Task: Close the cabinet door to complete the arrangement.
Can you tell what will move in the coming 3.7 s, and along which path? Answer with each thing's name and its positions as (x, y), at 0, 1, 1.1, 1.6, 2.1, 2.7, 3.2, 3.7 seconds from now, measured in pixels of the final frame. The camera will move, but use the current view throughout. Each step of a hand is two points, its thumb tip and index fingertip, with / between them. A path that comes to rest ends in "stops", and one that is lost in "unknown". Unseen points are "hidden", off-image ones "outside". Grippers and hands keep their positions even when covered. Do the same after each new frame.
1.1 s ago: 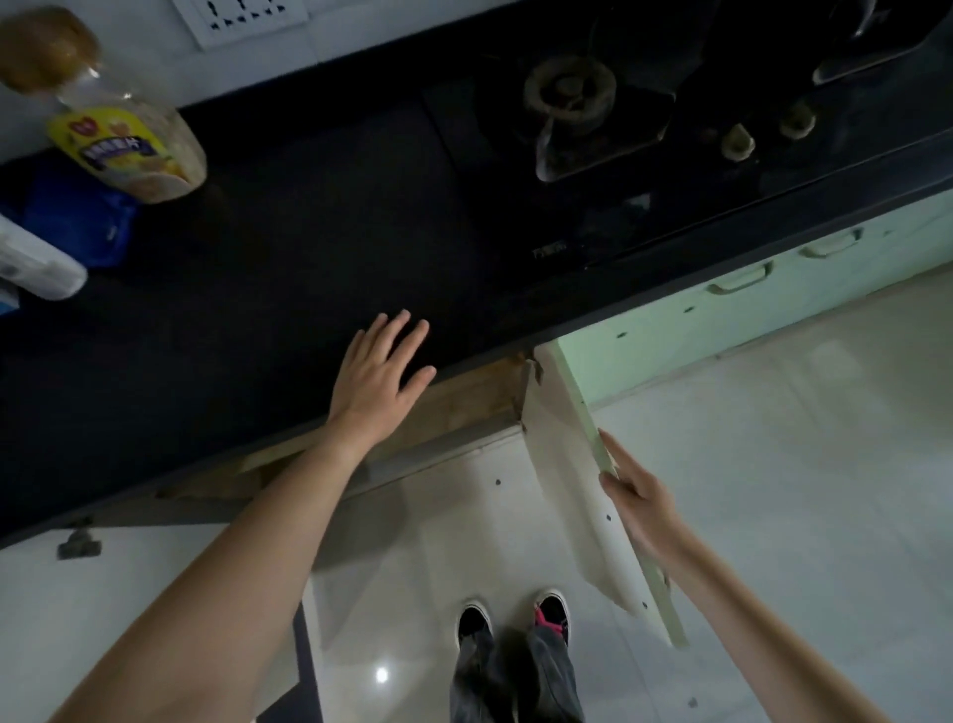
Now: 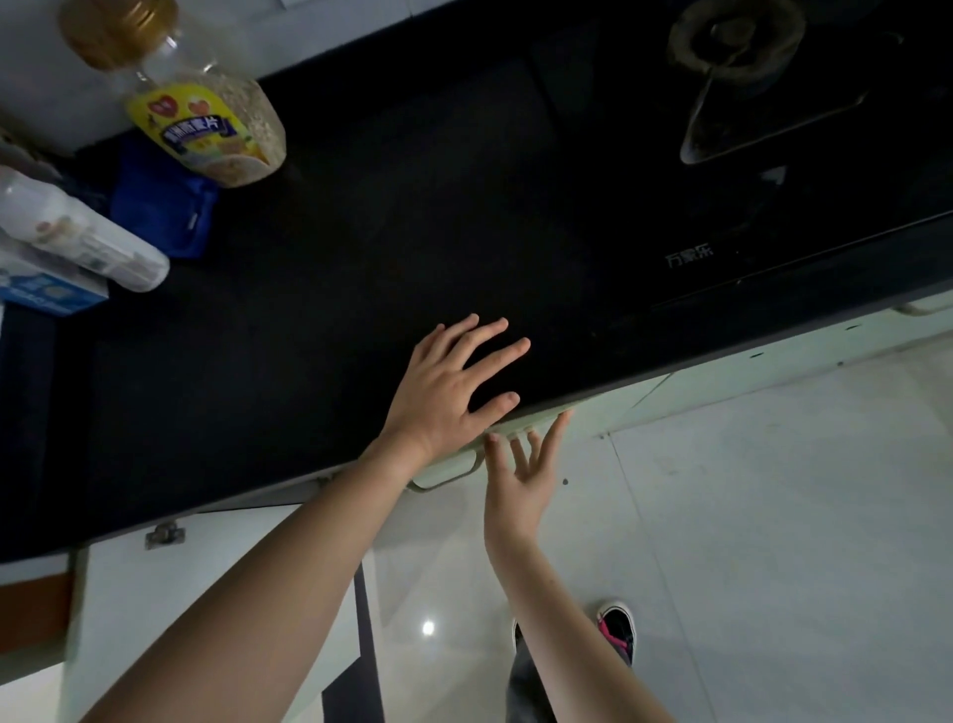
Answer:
pale green cabinet door: (536, 432) (572, 411) stops
pale green cabinet door: (149, 604) (149, 604) (149, 604) (149, 604) (172, 667) (284, 562) (297, 511) (257, 509)
left hand: (512, 388)/(520, 339) (409, 424)/(416, 397) (332, 476)/(343, 446) (62, 707)/(34, 696) (73, 716)/(94, 697) (225, 568)/(221, 571) (227, 520)/(206, 529) (242, 504)/(215, 499)
right hand: (488, 437)/(564, 410) (458, 462)/(450, 449) (394, 485)/(388, 461) (221, 521)/(194, 477) (228, 491)/(206, 454) stops

